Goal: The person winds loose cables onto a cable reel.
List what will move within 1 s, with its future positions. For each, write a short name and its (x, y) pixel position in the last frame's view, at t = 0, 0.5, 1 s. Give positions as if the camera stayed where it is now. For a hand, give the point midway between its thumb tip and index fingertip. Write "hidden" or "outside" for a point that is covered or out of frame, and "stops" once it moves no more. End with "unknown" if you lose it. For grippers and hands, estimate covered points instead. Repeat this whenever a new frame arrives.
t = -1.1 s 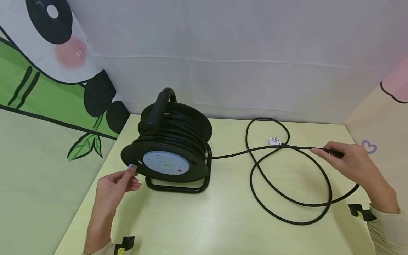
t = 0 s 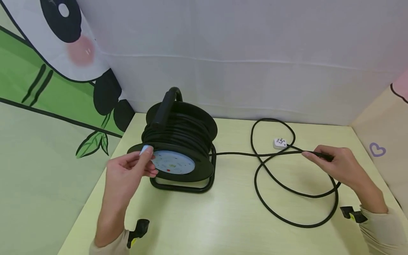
black power cable with white plug: (291, 152) (286, 154) (280, 156)
left hand: (149, 153) (174, 159) (193, 168)
right hand: (304, 159) (294, 161) (283, 163)

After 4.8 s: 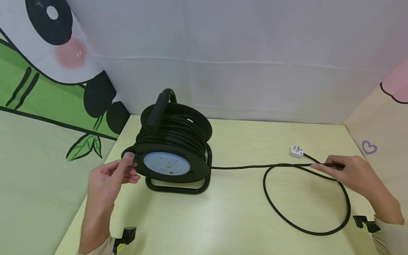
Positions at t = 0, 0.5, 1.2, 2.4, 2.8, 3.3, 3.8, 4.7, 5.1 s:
black power cable with white plug: (301, 165) (299, 162) (286, 161) (276, 169) (277, 164) (293, 161) (300, 164) (274, 151) (257, 149)
left hand: (131, 160) (147, 154) (175, 161) (193, 188) (185, 189) (169, 187) (145, 180) (122, 160) (124, 156)
right hand: (314, 170) (309, 166) (290, 167) (282, 175) (282, 173) (300, 168) (311, 169) (278, 156) (260, 154)

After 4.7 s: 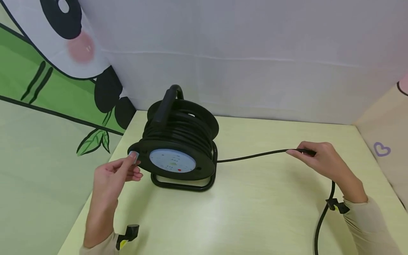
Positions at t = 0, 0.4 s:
black power cable with white plug: (284, 151) (267, 148)
right hand: (288, 156) (270, 153)

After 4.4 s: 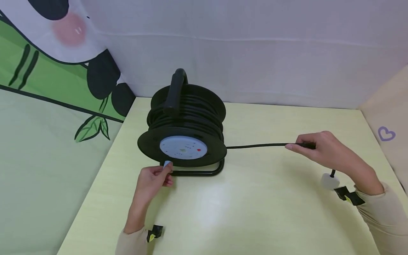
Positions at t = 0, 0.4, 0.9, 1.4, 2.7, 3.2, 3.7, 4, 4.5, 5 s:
black power cable with white plug: (281, 145) (287, 137) (276, 140) (265, 148) (245, 162) (238, 163) (232, 162) (230, 159) hidden hidden
left hand: (168, 168) (154, 158) (148, 150) (149, 145) (198, 147) (212, 150) (220, 154) (221, 156) (223, 160) (237, 171)
right hand: (288, 152) (297, 145) (290, 148) (275, 155) (241, 164) (236, 163) (236, 162) (229, 160) (230, 159) (247, 161)

